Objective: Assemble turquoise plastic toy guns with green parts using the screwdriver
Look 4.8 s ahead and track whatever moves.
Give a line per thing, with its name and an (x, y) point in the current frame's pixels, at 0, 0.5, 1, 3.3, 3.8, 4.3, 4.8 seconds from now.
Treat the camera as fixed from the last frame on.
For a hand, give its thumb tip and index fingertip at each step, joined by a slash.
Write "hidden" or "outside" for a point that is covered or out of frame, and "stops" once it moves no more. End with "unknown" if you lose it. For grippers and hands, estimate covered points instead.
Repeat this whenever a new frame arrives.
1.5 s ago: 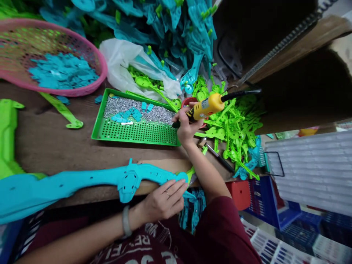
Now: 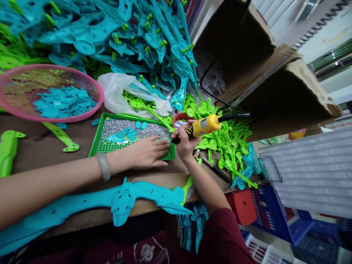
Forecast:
yellow electric screwdriver: (199, 128) (192, 126) (190, 125) outside stops
turquoise toy with green blades: (122, 201) (122, 201) (121, 203) (115, 209) (93, 219) (96, 221) (112, 224)
left hand: (167, 164)/(169, 151) (159, 163)/(158, 154) (168, 225)/(177, 207) outside/(1, 260) outside/(32, 231) outside/(31, 238) outside/(34, 237)
right hand: (181, 127)/(189, 123) (176, 126)/(184, 123) (173, 125)/(180, 122) unknown

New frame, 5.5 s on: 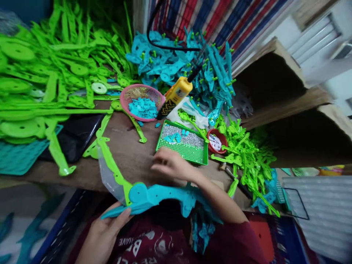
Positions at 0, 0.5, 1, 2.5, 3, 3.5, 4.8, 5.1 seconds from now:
yellow electric screwdriver: (175, 97) (175, 97) hidden hidden (204, 210) (200, 129) (185, 193) (189, 162)
turquoise toy with green blades: (187, 200) (191, 201) (191, 201) (182, 199) (186, 199) (190, 199) (167, 196) (185, 200)
left hand: (130, 204)/(133, 195) (133, 205)/(136, 199) (129, 200)/(137, 199) (124, 206)/(127, 210) unknown
right hand: (151, 167)/(152, 159) (170, 137)/(172, 121) unknown

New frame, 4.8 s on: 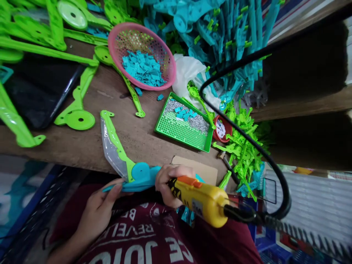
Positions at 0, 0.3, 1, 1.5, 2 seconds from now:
yellow electric screwdriver: (197, 198) (202, 164) (211, 109) (221, 166) (175, 182)
turquoise toy with green blades: (165, 180) (183, 185) (172, 180) (164, 177) (138, 179)

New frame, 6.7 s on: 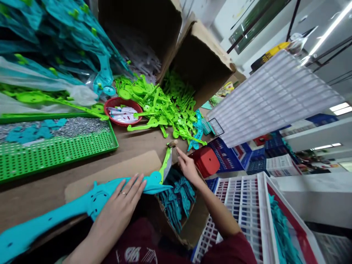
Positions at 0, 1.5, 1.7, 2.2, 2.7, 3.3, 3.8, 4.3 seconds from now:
turquoise toy with green blades: (99, 201) (99, 182) (99, 182) (109, 182) (115, 186) (108, 187) (105, 195) (106, 195)
small black-handled mallet: (179, 155) outside outside (63, 186) (90, 166) stops
left hand: (129, 201)/(146, 182) (112, 190)/(111, 173) (120, 192)/(111, 173) (123, 194)/(117, 177) (135, 188)/(132, 172) (126, 185)/(127, 168) (122, 188)/(123, 176) (123, 190)/(121, 177)
right hand: (185, 157)/(183, 147) outside unknown

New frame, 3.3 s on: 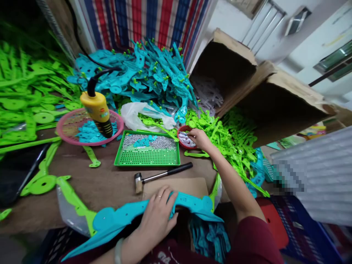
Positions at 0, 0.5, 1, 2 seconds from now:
turquoise toy with green blades: (162, 203) (160, 210) stops
left hand: (174, 209)/(179, 193) (172, 211)/(175, 199) (171, 213)/(172, 199) (170, 208)/(172, 196)
right hand: (189, 136)/(187, 137) (195, 196)/(193, 196) (193, 194)/(192, 196) (196, 206)/(193, 207)

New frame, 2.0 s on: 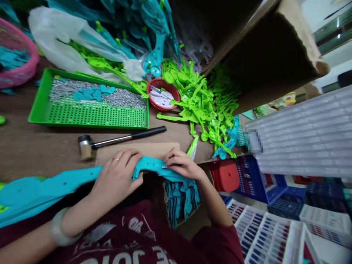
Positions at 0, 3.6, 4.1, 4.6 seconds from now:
right hand: (167, 165)/(165, 166) (139, 172)/(122, 187) unknown

